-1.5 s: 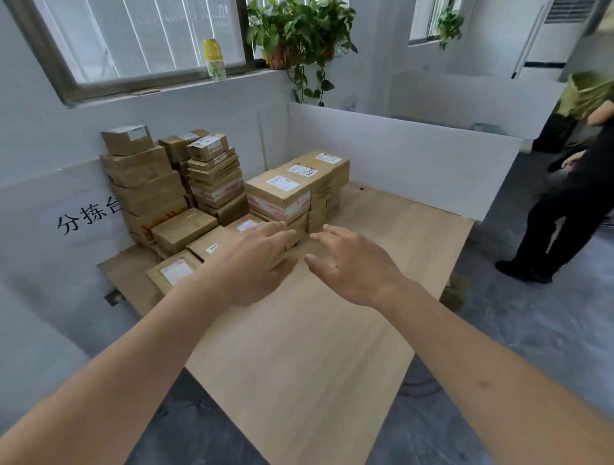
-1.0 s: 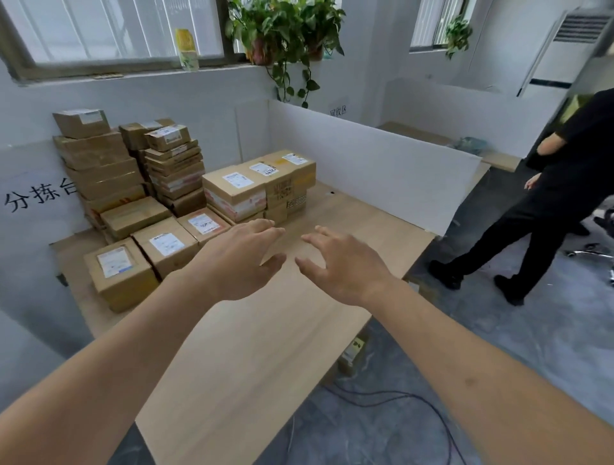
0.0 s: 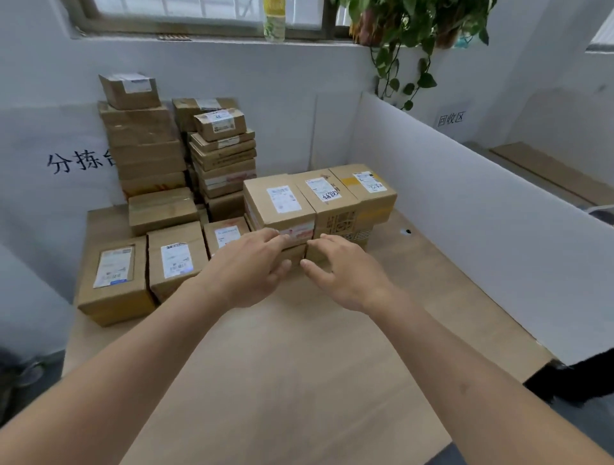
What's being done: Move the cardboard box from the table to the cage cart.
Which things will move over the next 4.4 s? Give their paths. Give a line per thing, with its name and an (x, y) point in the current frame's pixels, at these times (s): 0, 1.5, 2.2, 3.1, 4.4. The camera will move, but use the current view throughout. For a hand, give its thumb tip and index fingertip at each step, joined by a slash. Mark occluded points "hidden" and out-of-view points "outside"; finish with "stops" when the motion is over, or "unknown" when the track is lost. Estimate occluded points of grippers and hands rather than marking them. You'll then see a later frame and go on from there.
cardboard box with red-printed white tape: (279, 208) (278, 222) (272, 246) (172, 319) hidden
left hand: (290, 259)/(290, 233) (280, 233)/(263, 215) (283, 278)/(250, 237) (197, 386)/(131, 321) unknown
right hand: (304, 258)/(310, 236) (296, 227)/(299, 207) (294, 262)/(297, 227) (205, 354)/(202, 291) unknown

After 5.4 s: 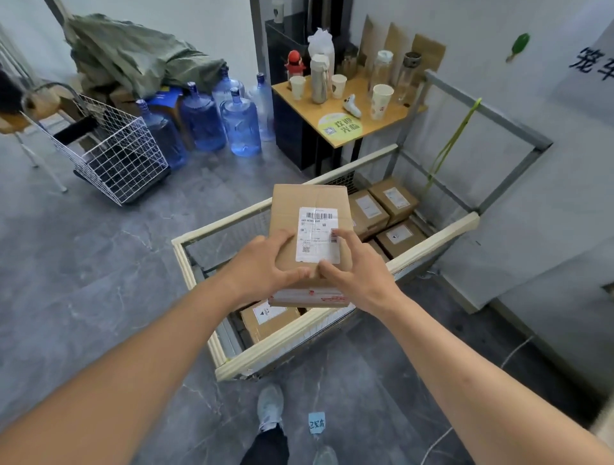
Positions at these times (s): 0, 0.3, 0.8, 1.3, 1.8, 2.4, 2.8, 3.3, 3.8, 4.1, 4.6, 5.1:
cardboard box with red-printed white tape: (311, 243) (298, 226) (302, 223) (305, 236) (304, 239) (306, 236) (310, 238) (310, 238) (310, 238) (310, 238) hidden hidden
left hand: (311, 267)/(297, 227) (290, 239)/(283, 210) (300, 229)/(289, 210) (311, 240)/(298, 230) (315, 250)/(300, 237) (313, 249)/(308, 234) (309, 236)/(304, 231) (300, 204)/(300, 193) (325, 158)/(336, 127) (437, 162)/(458, 115) outside unknown
right hand: (321, 260)/(335, 227) (301, 233)/(315, 209) (309, 223)/(316, 207) (316, 236)/(317, 225) (320, 247)/(317, 233) (321, 247)/(315, 235) (316, 232)/(315, 226) (303, 204)/(309, 198) (335, 154)/(348, 141) (448, 168)/(475, 138) outside unknown

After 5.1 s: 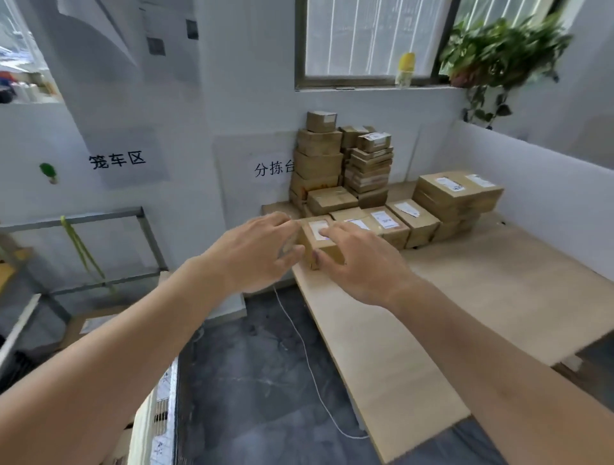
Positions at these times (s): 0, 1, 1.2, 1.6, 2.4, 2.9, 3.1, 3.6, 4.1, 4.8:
cardboard box with black print and handwritten label: (447, 193) (447, 193) (447, 193) (447, 193) (447, 193) (441, 193) (442, 202) (448, 202) (469, 194) (474, 198)
left hand: (306, 242)/(305, 217) outside/(596, 230) outside/(597, 218) (547, 200)/(534, 194) (479, 188)/(467, 185) (465, 196)/(456, 193) (459, 193)/(447, 187) (476, 196)/(458, 184) (512, 190)/(485, 176) (535, 199)/(499, 179)
right hand: (313, 248)/(321, 226) outside/(609, 231) outside/(609, 222) (557, 197)/(549, 191) (490, 188)/(483, 188) (475, 188)/(470, 187) (472, 188)/(469, 187) (481, 192)/(478, 182) (512, 187)/(507, 174) (537, 192)/(528, 174)

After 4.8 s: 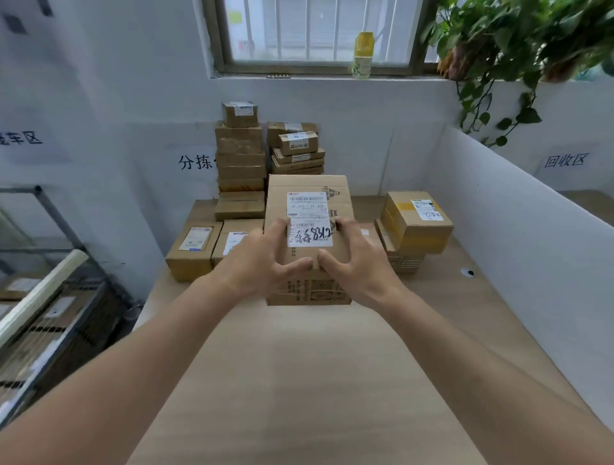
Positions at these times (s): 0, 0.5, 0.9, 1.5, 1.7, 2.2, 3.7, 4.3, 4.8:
cardboard box with black print and handwritten label: (309, 236) (228, 297) (62, 390) outside outside outside outside outside outside
left hand: (312, 259)/(288, 216) (240, 329)/(194, 283) (57, 442)/outside outside outside outside outside outside outside
right hand: (320, 247)/(334, 216) (246, 315)/(251, 272) (67, 419)/(75, 351) outside outside outside outside outside outside

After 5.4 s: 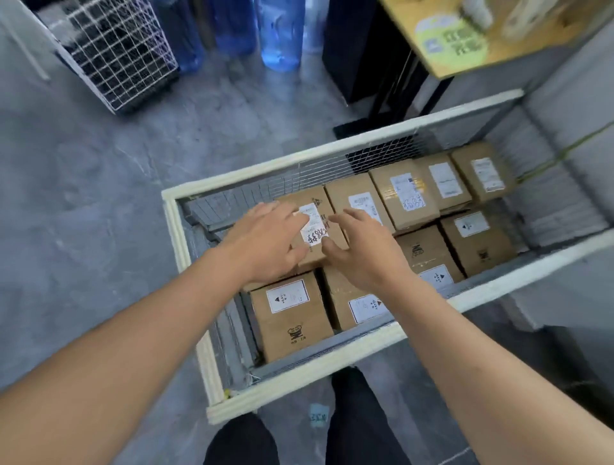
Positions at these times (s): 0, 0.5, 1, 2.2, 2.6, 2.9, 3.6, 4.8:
left hand: (309, 243)/(303, 220) (281, 337)/(317, 203) unknown
right hand: (324, 236)/(330, 212) (371, 367)/(426, 249) unknown

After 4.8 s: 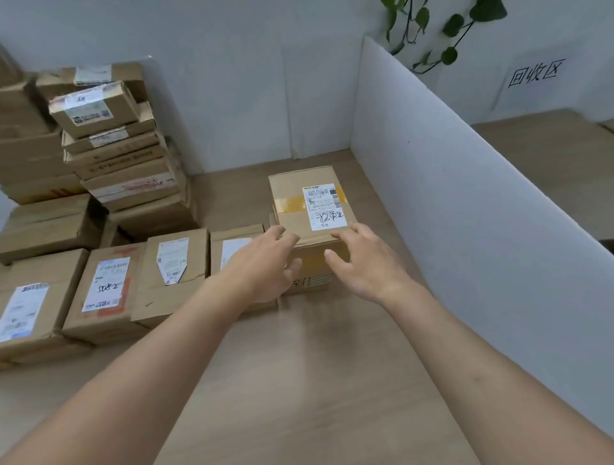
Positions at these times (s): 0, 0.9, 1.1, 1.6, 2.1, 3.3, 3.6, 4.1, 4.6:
cardboard box with yellow tape: (312, 211) (321, 227) (325, 229) (307, 271) (169, 398) outside hidden hidden hidden
left hand: (300, 257)/(296, 236) (318, 251)/(302, 214) (323, 259)/(305, 216) (298, 346)/(268, 265) outside/(12, 464) unknown
right hand: (327, 251)/(333, 237) (336, 241)/(351, 212) (342, 247)/(360, 214) (327, 329)/(359, 262) outside unknown

